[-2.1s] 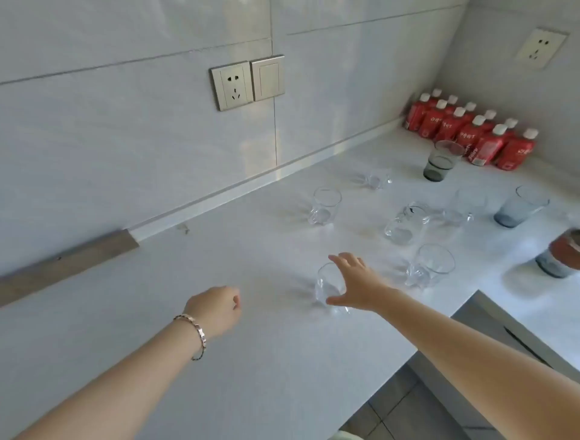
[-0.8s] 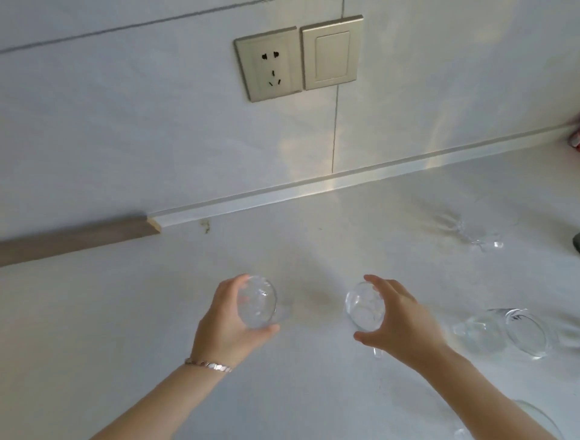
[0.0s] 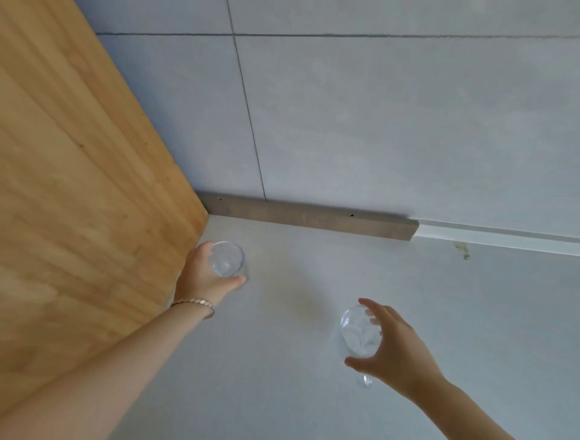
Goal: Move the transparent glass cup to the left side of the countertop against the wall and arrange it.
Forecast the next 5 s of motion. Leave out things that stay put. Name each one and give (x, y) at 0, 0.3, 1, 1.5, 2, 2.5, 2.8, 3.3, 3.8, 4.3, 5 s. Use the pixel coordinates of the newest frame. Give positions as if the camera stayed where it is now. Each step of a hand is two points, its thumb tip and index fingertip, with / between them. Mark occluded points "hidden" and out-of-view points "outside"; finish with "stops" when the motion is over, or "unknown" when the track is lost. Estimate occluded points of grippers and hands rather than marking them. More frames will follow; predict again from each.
clear glass mug: (361, 332) (310, 299) (245, 220) stops
small clear glass mug: (226, 260) (211, 216) (213, 215) (210, 220) stops
clear glass jar mug: outside outside outside outside outside outside outside outside outside outside (273, 418)
left hand: (245, 278)/(224, 246) (225, 232)/(207, 212) (225, 230)/(200, 200) (256, 243)/(251, 239) (552, 425)/(554, 436) outside outside outside outside outside (326, 430)/(242, 407)
right hand: (342, 361)/(355, 294) (291, 321)/(307, 266) (226, 229)/(257, 201) (332, 311)/(338, 296) outside outside outside outside outside outside outside/(448, 401)

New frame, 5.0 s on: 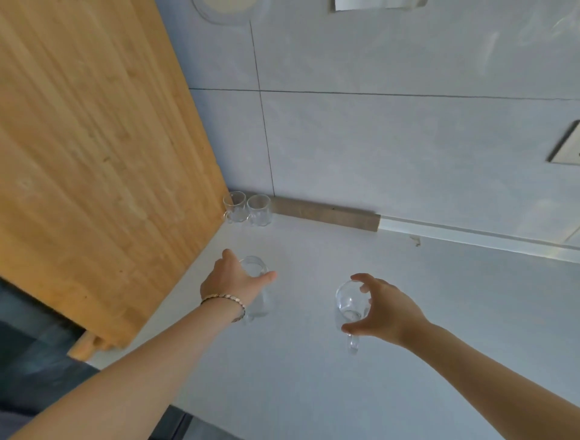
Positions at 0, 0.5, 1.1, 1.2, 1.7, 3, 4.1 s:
clear glass jar mug: (254, 286) (270, 231) (289, 220) (288, 224) (291, 215) hidden hidden
clear glass mug: (353, 306) (320, 257) (314, 249) (312, 245) (310, 217) hidden hidden
left hand: (276, 271)/(237, 263) (283, 221)/(255, 212) (296, 218)/(288, 197) (286, 223)/(299, 205) (286, 212)/(298, 196) outside outside
right hand: (338, 329)/(347, 275) (306, 267)/(320, 236) (298, 253)/(319, 230) (297, 250)/(318, 227) (299, 223)/(317, 200) outside outside

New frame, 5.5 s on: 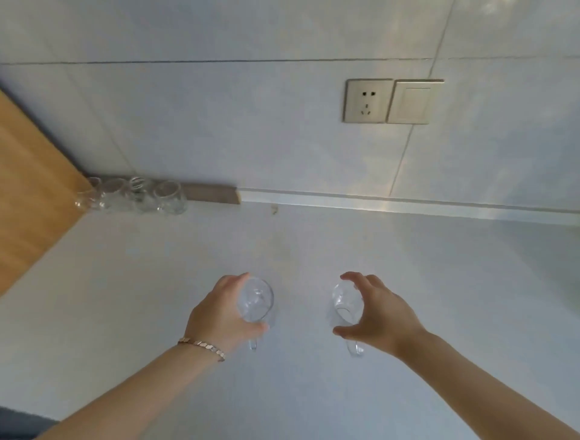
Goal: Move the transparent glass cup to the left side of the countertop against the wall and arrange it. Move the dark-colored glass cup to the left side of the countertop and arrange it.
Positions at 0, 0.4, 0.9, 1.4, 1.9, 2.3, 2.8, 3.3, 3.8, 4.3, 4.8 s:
clear glass mug: (349, 307) (193, 285) (192, 210) (197, 198) stops
clear glass mug: (255, 302) (95, 290) (79, 247) (79, 239) (69, 216) (77, 223) hidden hidden hidden hidden hidden
left hand: (272, 328)/(255, 273) (81, 309)/(80, 258) (73, 252)/(71, 221) (71, 243)/(73, 218) (53, 224)/(63, 201) (56, 225)/(68, 202) (159, 266)/(162, 267) (400, 436)/(400, 439) outside outside outside
right hand: (332, 329)/(337, 273) (162, 307)/(187, 259) (168, 217)/(193, 193) (175, 204)/(205, 182) (140, 252)/(154, 249) (126, 260)/(140, 257) (195, 325)/(215, 319) outside outside outside outside

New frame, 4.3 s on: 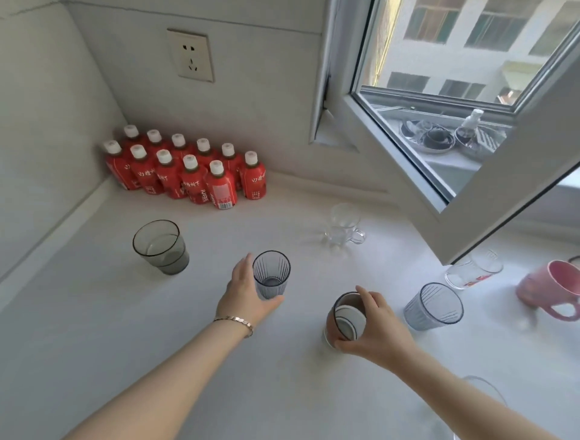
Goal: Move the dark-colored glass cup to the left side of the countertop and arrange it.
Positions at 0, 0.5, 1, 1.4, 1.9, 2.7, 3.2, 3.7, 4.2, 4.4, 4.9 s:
ribbed blue-gray glass tumbler: (271, 275) (268, 317) outside hidden hidden hidden hidden hidden hidden hidden hidden
dark glass with orange band: (347, 321) (373, 331) outside hidden hidden hidden hidden hidden hidden hidden hidden
left hand: (280, 295)/(248, 253) (289, 331)/(264, 288) outside unknown
right hand: (331, 335)/(355, 280) (352, 353)/(360, 283) outside unknown

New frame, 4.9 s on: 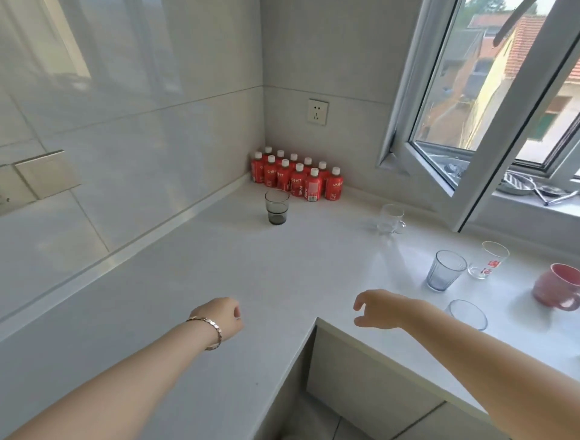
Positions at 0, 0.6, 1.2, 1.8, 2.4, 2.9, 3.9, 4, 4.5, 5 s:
smoky gray glass tumbler: (277, 207) (278, 204) (301, 218) (321, 229) (295, 256) outside outside outside outside outside
clear glass mug: (391, 220) (391, 220) (391, 220) (386, 226) (342, 248) (200, 352) outside outside outside outside
left hand: (238, 316)/(237, 313) (288, 205)/(266, 187) (311, 219)/(295, 199) (334, 231)/(311, 208) (316, 262)/(280, 232) outside outside outside outside outside
right hand: (354, 316)/(354, 306) (357, 245)/(356, 245) (372, 231)/(371, 227) (377, 224)/(385, 209) (343, 258)/(332, 233) (201, 384)/(168, 331) outside outside outside outside

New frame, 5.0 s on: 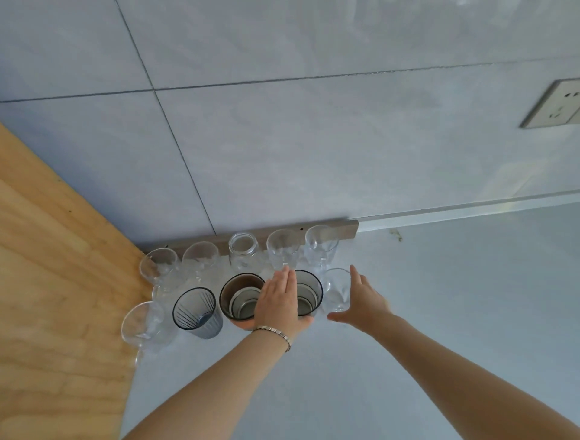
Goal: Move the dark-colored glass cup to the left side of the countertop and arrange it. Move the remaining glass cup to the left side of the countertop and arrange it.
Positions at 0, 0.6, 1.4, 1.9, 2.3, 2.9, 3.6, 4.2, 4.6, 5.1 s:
ribbed blue-gray glass tumbler: outside outside outside outside outside outside outside outside outside (135, 399)
wide clear glass mug: hidden outside outside outside hidden outside outside outside (317, 394) (256, 401)
left hand: (312, 309)/(291, 261) (504, 355)/(503, 353) outside outside outside outside outside outside outside (146, 417)/(112, 376)
right hand: (327, 315)/(351, 264) outside unknown

